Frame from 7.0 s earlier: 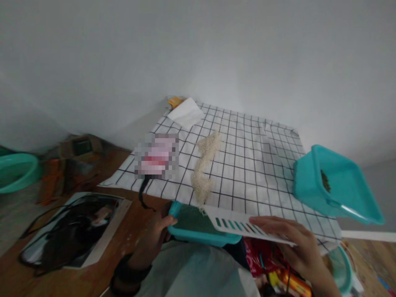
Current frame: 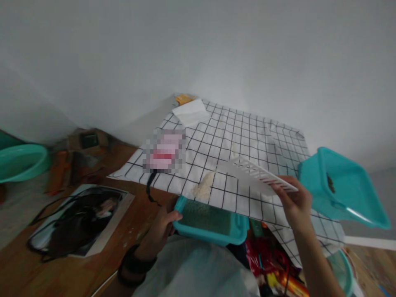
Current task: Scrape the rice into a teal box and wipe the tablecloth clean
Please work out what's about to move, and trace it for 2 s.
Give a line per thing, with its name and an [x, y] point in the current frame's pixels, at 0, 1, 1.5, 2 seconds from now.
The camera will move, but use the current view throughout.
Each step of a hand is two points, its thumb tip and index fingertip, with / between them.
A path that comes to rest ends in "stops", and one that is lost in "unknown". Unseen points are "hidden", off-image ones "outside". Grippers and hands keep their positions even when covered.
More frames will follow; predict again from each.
shallow teal plastic box: [210, 222] [204, 218] [211, 221] [218, 224]
white slotted plastic scraper: [254, 175] [257, 186] [246, 147] [251, 212]
pile of white rice: [204, 187] [201, 216] [207, 218] [213, 220]
left hand: [184, 204]/[187, 203] [177, 214]/[179, 205] unknown
right hand: [272, 185]/[272, 183] [268, 191]/[263, 188] [259, 154]/[255, 157] [280, 228]/[266, 221]

